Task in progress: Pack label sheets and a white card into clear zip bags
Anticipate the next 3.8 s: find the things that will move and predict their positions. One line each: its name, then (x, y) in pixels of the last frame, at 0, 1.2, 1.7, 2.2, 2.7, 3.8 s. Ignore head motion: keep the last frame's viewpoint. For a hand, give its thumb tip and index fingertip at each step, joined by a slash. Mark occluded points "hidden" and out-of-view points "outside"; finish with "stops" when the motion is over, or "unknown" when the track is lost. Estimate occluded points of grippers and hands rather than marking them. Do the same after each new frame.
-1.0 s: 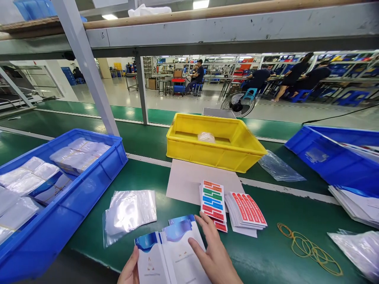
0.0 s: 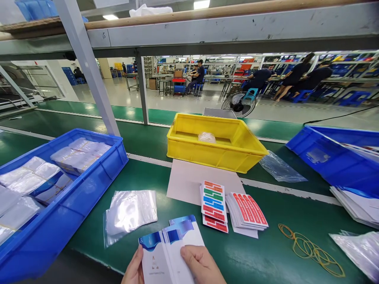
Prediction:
left hand: (145, 245)/(154, 237) (144, 244)/(150, 239) (149, 246)/(147, 247) (147, 246)/(147, 247) (146, 245)/(148, 245) (147, 244)/(150, 244)
right hand: (181, 246)/(188, 271) (184, 241)/(187, 262) (172, 255)/(169, 278) (171, 254)/(181, 277) (172, 251)/(180, 275) (176, 248)/(168, 240)

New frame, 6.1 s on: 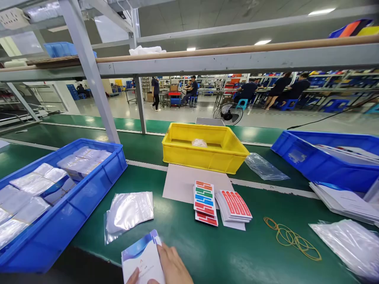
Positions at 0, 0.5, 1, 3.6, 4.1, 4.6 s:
stack of white and blue cards: (143, 260) (167, 255) (178, 233) (175, 195) stops
stack of multicolored label sheets: (205, 202) (205, 202) (205, 202) (203, 212) (168, 264) (180, 251)
right hand: outside/(158, 244) (178, 270)/(180, 227) (191, 252)/(193, 211) (199, 191)/(200, 191) (180, 255)/(184, 255) (195, 277)/(192, 232)

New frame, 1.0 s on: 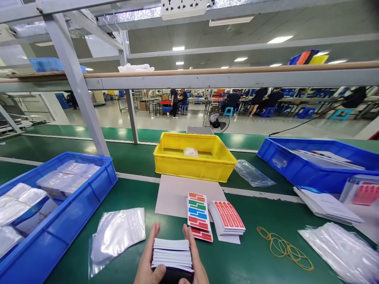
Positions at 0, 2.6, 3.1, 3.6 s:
stack of white and blue cards: (172, 256) (168, 210) stops
stack of multicolored label sheets: (199, 215) (197, 228) outside (174, 278)
right hand: (185, 280)/(186, 229) (192, 204)/(194, 204) (174, 283)/(179, 282) outside/(187, 252)

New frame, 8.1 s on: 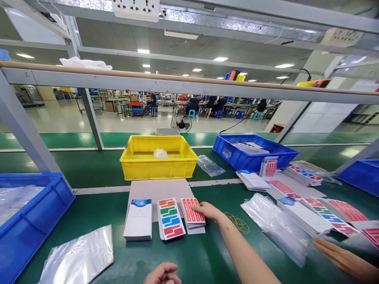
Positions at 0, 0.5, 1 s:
stack of red label sheets: hidden (190, 213) (196, 259)

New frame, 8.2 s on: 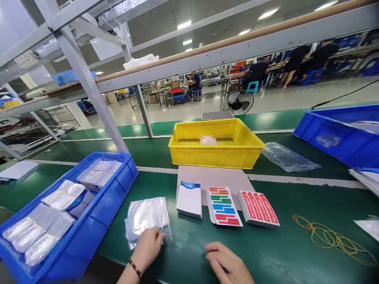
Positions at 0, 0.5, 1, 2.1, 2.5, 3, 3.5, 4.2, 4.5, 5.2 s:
clear zip bag: (153, 220) (179, 251) (186, 246) (201, 244) (204, 253) (205, 260) (227, 257) (240, 256) (240, 257) (242, 259)
single white and blue card: hidden hidden hidden hidden (188, 196) (191, 233) (207, 246) (222, 250) stops
single multicolored label sheet: hidden hidden hidden hidden hidden hidden (224, 204) (218, 247) (220, 249) (220, 251)
left hand: (161, 233)/(161, 242) (193, 232)/(194, 248) (205, 245)/(203, 254) (197, 248)/(201, 248) (198, 246)/(194, 252) (186, 219)/(197, 228) (203, 241)/(210, 247) (215, 239)/(219, 246) (216, 239)/(220, 248) (219, 234)/(223, 245)
right hand: (208, 256)/(204, 263) (202, 253)/(190, 239) (208, 248)/(204, 258) (213, 247)/(213, 254) (193, 213)/(188, 202) (209, 237)/(203, 235) (233, 214)/(225, 214) (267, 220)/(261, 209) (266, 219)/(264, 219) (271, 220)/(257, 214)

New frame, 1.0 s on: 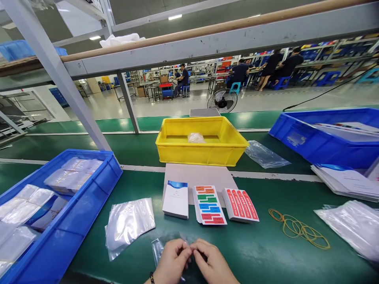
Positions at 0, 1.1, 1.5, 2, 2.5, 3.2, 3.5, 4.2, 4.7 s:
clear zip bag: (172, 252) (187, 250) (191, 259) (191, 268) (212, 260) (225, 258) (226, 259) (227, 262) hidden
single white and blue card: hidden hidden (175, 198) (178, 239) (193, 250) (208, 253) (209, 254) (209, 257) (207, 257)
single multicolored label sheet: hidden hidden hidden hidden (211, 205) (204, 250) (206, 252) (207, 255) (205, 258)
single red label sheet: hidden hidden hidden hidden hidden (242, 201) (241, 202) (241, 207) (207, 250)
left hand: (191, 249)/(189, 259) (183, 255)/(188, 254) (184, 251)/(180, 259) (172, 225)/(183, 233) (189, 246)/(196, 250) (201, 242)/(205, 248) (203, 243)/(206, 251) (205, 237)/(210, 249) (207, 245)/(213, 250)
right hand: (194, 252)/(190, 263) (200, 252)/(199, 259) (180, 216)/(175, 205) (196, 243)/(190, 241) (219, 216)/(212, 216) (249, 218)/(244, 207) (248, 216)/(246, 216) (254, 220)/(241, 213) (217, 277)/(212, 271)

